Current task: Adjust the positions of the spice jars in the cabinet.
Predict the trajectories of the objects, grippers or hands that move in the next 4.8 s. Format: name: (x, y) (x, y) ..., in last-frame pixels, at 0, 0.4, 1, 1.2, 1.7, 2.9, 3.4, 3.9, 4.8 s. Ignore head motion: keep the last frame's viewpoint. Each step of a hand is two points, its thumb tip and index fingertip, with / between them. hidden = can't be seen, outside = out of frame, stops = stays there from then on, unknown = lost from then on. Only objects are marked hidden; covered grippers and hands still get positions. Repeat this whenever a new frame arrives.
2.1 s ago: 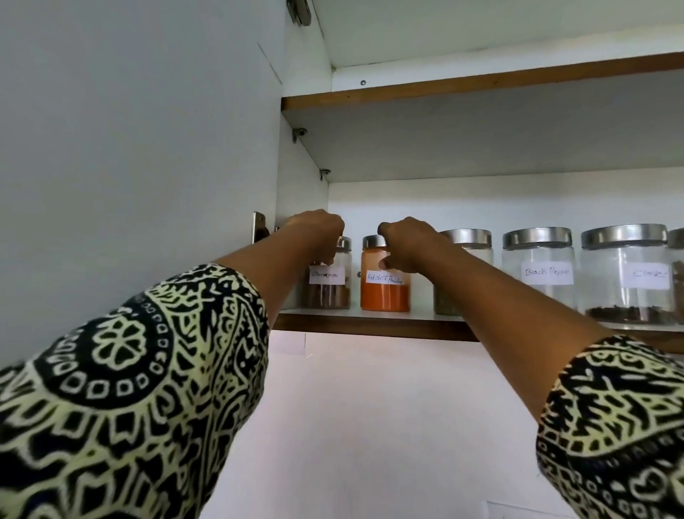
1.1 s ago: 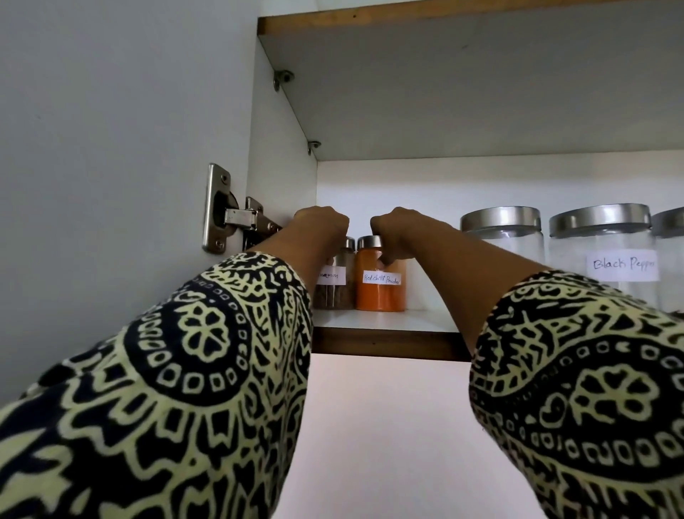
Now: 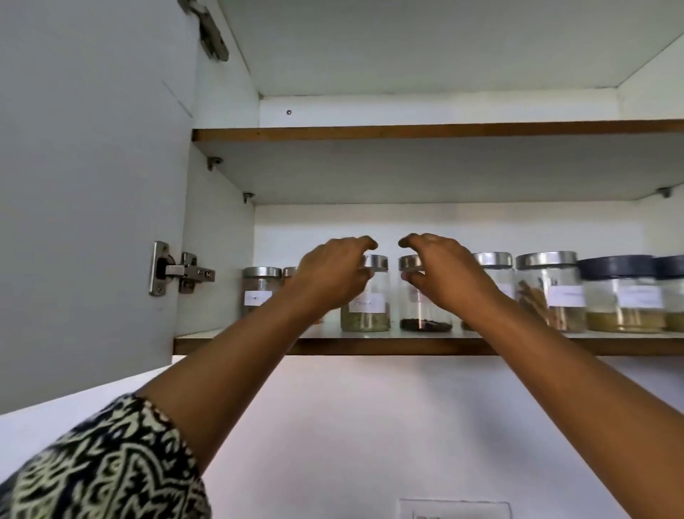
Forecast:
steel-lidded jar of green fennel: (367, 295) (367, 295) (347, 296) (343, 297) (339, 297) (338, 288) stops
steel-lidded jar of black pepper: (423, 296) (423, 294) (389, 295) (383, 296) (378, 296) (373, 287) stops
steel-lidded jar of cloves: (495, 280) (495, 280) (495, 280) (495, 280) (495, 280) (475, 294) (450, 295) (420, 296) (420, 296)
steel-lidded jar of cinnamon sticks: (552, 291) (552, 291) (552, 291) (552, 291) (552, 291) (552, 293) (504, 294) (464, 296) (459, 296)
left hand: (375, 263)/(377, 233) (377, 272)/(374, 247) (344, 274)/(352, 262) (344, 277)/(348, 262) (339, 276)/(343, 263) (507, 271)/(499, 243) (465, 273)/(463, 256) (426, 277)/(426, 263) (426, 278)/(421, 258)
right hand: (402, 270)/(398, 236) (421, 284)/(415, 248) (386, 289)/(385, 261) (381, 290)/(382, 267) (376, 286)/(374, 264) (558, 265)/(544, 240) (512, 281)/(501, 263) (466, 284)/(460, 267) (464, 286)/(456, 260)

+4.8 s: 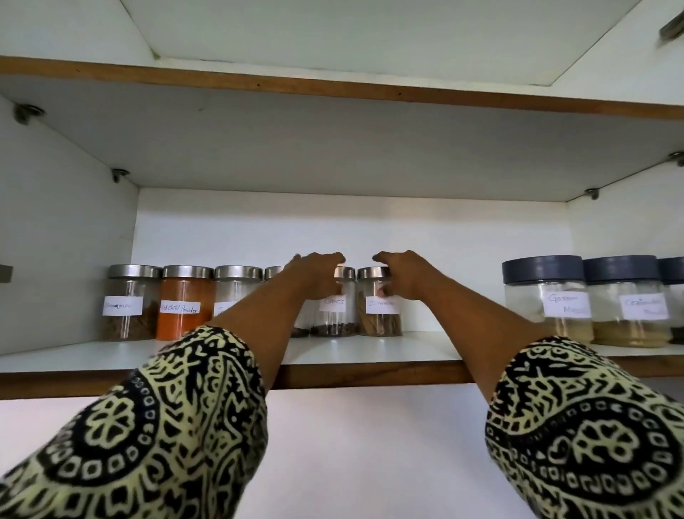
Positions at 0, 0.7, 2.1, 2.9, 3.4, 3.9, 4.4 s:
grey-lidded jar of garam masala: (548, 300) (548, 300) (430, 303) stops
grey-lidded jar of coriander powder: (626, 301) (626, 301) (476, 302) stops
grey-lidded jar of black pepper: (674, 300) (674, 300) (674, 300) (674, 300) (674, 300) outside (560, 300)
left hand: (341, 281)/(339, 257) (591, 245)/(562, 229) (433, 279)/(426, 274) (475, 283)/(463, 255) outside/(631, 342) (639, 396)/(626, 340) (591, 388)/(633, 333)
right hand: (383, 291)/(378, 260) (609, 243)/(592, 217) (474, 299)/(473, 279) (493, 297)/(484, 251) outside/(676, 346) outside (572, 287)/(553, 270)

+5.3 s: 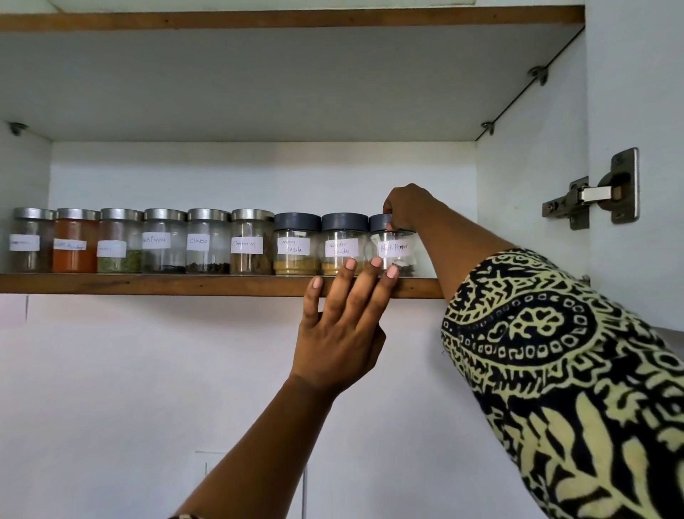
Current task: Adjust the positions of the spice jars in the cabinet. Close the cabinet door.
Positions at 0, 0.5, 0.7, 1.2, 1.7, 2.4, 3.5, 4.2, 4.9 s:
wooden cabinet door with torn sticker mark: (639, 144) (639, 144) (639, 144) (639, 144) (639, 144) outside (423, 38) (355, 55) outside
left hand: (364, 313)/(382, 264) (358, 360)/(379, 268) (390, 363)/(385, 264) unknown
right hand: (395, 223)/(390, 218) (404, 239)/(407, 216) (420, 283)/(429, 254) unknown

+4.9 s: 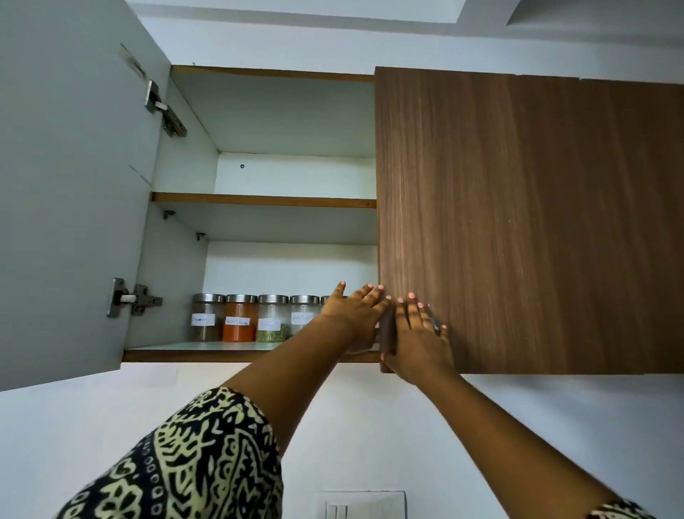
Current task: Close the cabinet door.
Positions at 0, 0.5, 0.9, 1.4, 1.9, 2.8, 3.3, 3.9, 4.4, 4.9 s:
wooden cabinet door with torn sticker mark: (472, 223) outside outside outside outside (481, 228) (468, 228) (460, 230) stops
wooden cabinet door with scuffed corner: (69, 198) (69, 198) outside outside (112, 125) (265, 219) (261, 219) stops
left hand: (383, 330)/(390, 290) (43, 260)/(97, 237) unknown
right hand: (381, 347)/(405, 293) (112, 256)/(149, 230) unknown

